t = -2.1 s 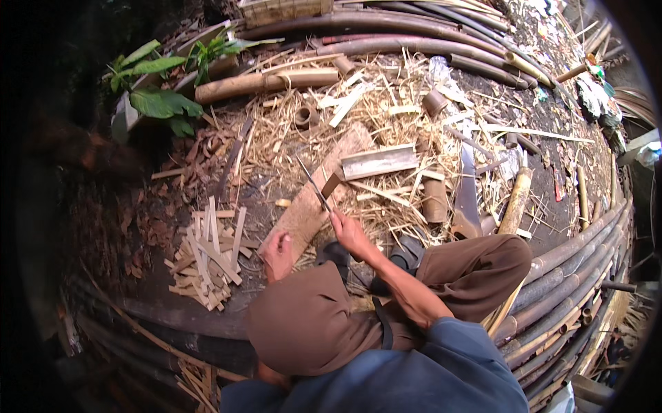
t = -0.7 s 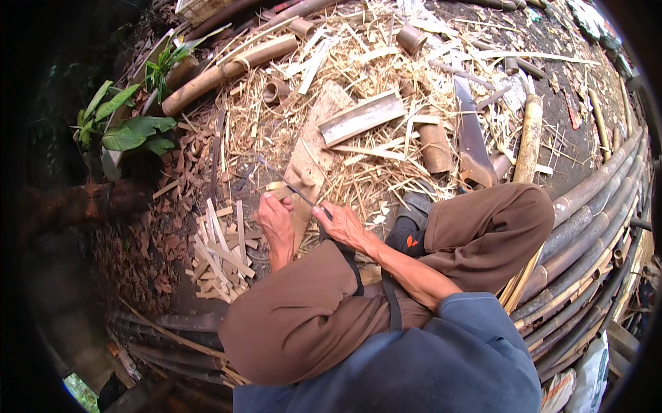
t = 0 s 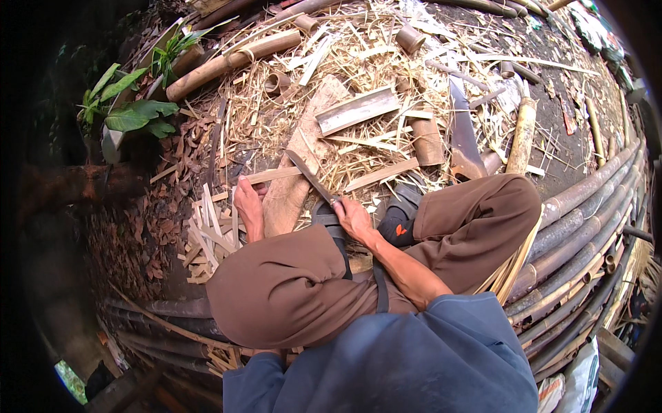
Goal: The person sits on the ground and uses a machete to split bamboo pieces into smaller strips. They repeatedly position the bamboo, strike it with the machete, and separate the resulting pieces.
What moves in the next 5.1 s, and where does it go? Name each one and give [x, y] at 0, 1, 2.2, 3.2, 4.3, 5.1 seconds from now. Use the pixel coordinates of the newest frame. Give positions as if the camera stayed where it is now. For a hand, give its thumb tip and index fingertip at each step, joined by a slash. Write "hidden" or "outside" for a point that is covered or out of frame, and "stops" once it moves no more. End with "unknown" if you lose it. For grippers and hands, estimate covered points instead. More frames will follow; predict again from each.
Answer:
machete with black handle: [312, 179] [317, 189] [304, 149] [289, 140] [289, 155] [295, 186]
pale bamboo strip: [272, 174] [272, 183] [310, 162] [307, 161] [304, 166] [279, 182]
dark bamboo offcut strip: [381, 174] [452, 82] hidden hidden hidden hidden
left hand: [242, 180]/[255, 184] [263, 186]/[258, 179] [318, 165]/[312, 162] [314, 164]/[310, 157] [298, 191]/[288, 180] [278, 179]/[271, 173]
right hand: [337, 203]/[346, 205] [378, 129]/[375, 123] [325, 172]/[323, 189] [314, 176]/[310, 160] [315, 182]/[318, 166] [320, 209]/[324, 198]

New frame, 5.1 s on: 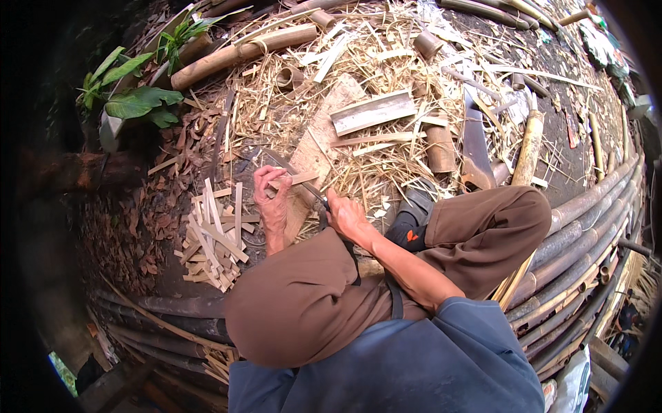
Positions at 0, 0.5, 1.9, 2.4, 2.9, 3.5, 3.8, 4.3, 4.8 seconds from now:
machete with black handle: [304, 185] [319, 187] [321, 200] [349, 184] [341, 173] [316, 204] [329, 177] [343, 180] [337, 180]
pale bamboo strip: [292, 181] [295, 176] [295, 179] [268, 170] [260, 155] [308, 176] [305, 175] [320, 173] [318, 177]
thin pale bamboo strip: hidden hidden hidden [260, 189] [287, 156] stops
left hand: [291, 177]/[283, 171] [297, 169]/[295, 178] [301, 161]/[297, 166] [233, 162]/[237, 165] [222, 168]/[230, 162] [266, 181]/[270, 189] [270, 185]/[274, 195] [279, 180]/[284, 192] [283, 176]/[289, 188]
right hand: [329, 211]/[334, 199] [326, 213]/[331, 202] [328, 219]/[328, 219] [360, 214]/[366, 197] [349, 209]/[352, 190] [326, 217]/[333, 217] [334, 211]/[338, 213] [339, 207]/[343, 207] [342, 210]/[347, 209]

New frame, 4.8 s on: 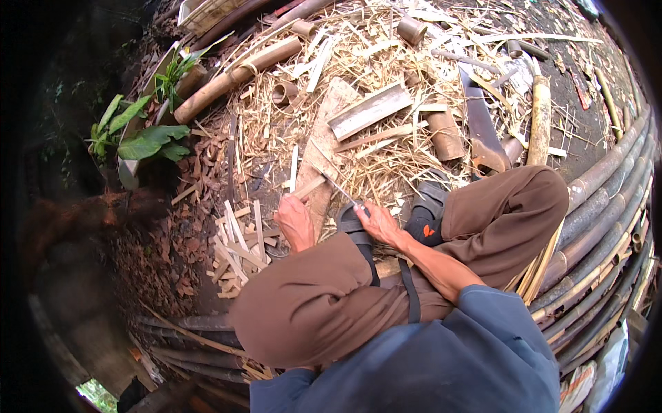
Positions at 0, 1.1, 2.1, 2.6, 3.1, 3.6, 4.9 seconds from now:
machete with black handle: [335, 185] [329, 200] [322, 215] [322, 215] [322, 215] [322, 215] [266, 156]
wide half-round bamboo section: [369, 112] [369, 112] [369, 112] [369, 112] [363, 111] [322, 154] [310, 155]
pale bamboo strip: [306, 189] [220, 258] [225, 265] stops
thin pale bamboo strip: [294, 168] [294, 168] [320, 179] [280, 194] [234, 253] [224, 237] [224, 237]
left hand: [286, 190]/[295, 199] [245, 283]/[253, 271] [307, 217]/[315, 221] [296, 224]/[303, 225] [249, 258]/[246, 258] [286, 178]/[317, 169] [314, 172]/[308, 163]
right hand: [354, 212]/[360, 210] [370, 200]/[377, 208] [329, 156]/[330, 161] [340, 171]/[342, 175] [348, 130]/[347, 125] [331, 178]/[327, 177] [323, 186]/[322, 178]

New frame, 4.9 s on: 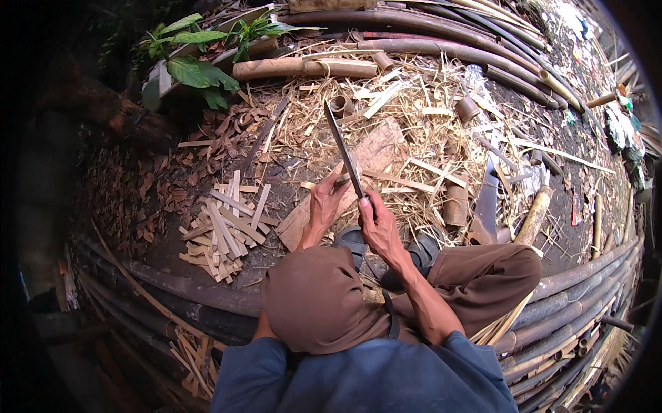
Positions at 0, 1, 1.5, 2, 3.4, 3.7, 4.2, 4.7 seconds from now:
machete with black handle: [344, 153] [348, 144] [353, 154] [334, 163] [381, 173] [374, 194] [313, 193] [375, 153]
wide half-round bamboo section: [351, 171] [354, 156] [354, 162] [345, 170] [397, 188] stops
dark-skinned bamboo slat: hidden hidden hidden hidden [356, 169] [274, 132] [318, 184] [300, 200]
left hand: [348, 187]/[346, 177] [350, 176]/[349, 164] [355, 180]/[355, 171] [348, 194]/[338, 172] [350, 178]/[349, 173] [287, 136]/[293, 139] [307, 191]/[316, 197] [299, 230]/[298, 218]
right hand: [364, 201]/[362, 195] [364, 204]/[369, 199] [366, 201]/[371, 196] [354, 201]/[360, 202] [386, 210]/[391, 213] [373, 225]/[378, 231] [352, 215]/[357, 201] [387, 182]/[393, 181]

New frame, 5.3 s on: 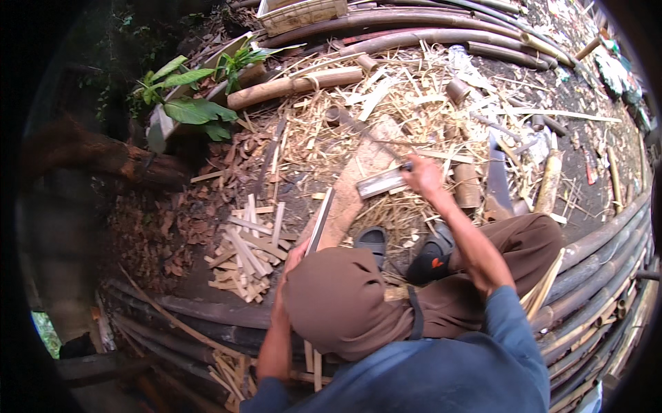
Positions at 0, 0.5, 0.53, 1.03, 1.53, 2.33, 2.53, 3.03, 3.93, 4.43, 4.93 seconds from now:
machete with black handle: [376, 141] [325, 164] [323, 166] [314, 202] [307, 215] [304, 222] [394, 141] [372, 137] [338, 179] [383, 124] [407, 145]
dark-skinned bamboo slat: [320, 222] [305, 208] [299, 202] [316, 194] [316, 190] [307, 197] [313, 220] [324, 211] [284, 199] [302, 218] [311, 231]
left hand: [315, 242]/[323, 236] [320, 208]/[324, 201] [316, 208]/[320, 200] [308, 215]/[319, 219] [324, 223]/[328, 226] [321, 228]/[323, 227] [315, 256]/[312, 234] [326, 247]/[323, 230] [299, 209]/[298, 199] [306, 247]/[310, 238] [304, 245]/[308, 238]
right hand: [396, 171]/[399, 162] [343, 201]/[352, 206] [342, 201]/[352, 205] [356, 202]/[360, 195] [361, 212]/[361, 202] [354, 217]/[352, 209] [389, 180]/[391, 171] [388, 168]/[393, 166] [347, 203]/[353, 198] [394, 167]/[394, 159] [408, 172]/[411, 163]

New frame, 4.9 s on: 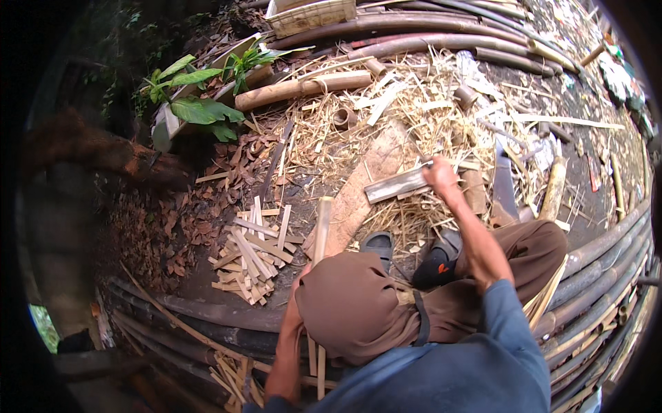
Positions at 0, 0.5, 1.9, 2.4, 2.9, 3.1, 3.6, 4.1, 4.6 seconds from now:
machete with black handle: [418, 150] [397, 185] [363, 172] [362, 173] [358, 167] [354, 167] [352, 160] [337, 185] [370, 187]
dark-skinned bamboo slat: [321, 233] [293, 205] [365, 196] [369, 194] [367, 194] [366, 194] [365, 189] [353, 201] [346, 192]
left hand: [313, 248]/[317, 240] [300, 203]/[296, 199] [371, 199]/[366, 198] [375, 199]/[371, 193] [373, 200]/[370, 191] [371, 200]/[368, 192] [370, 196]/[365, 190] [340, 202]/[344, 210] [322, 188]/[319, 182]
right hand: [418, 176]/[421, 167] [397, 217]/[402, 223] [382, 198]/[379, 216] [383, 198]/[380, 215] [378, 201]/[371, 194] [375, 205]/[369, 194] [371, 201]/[369, 186] [362, 220]/[365, 217] [382, 217]/[384, 209]

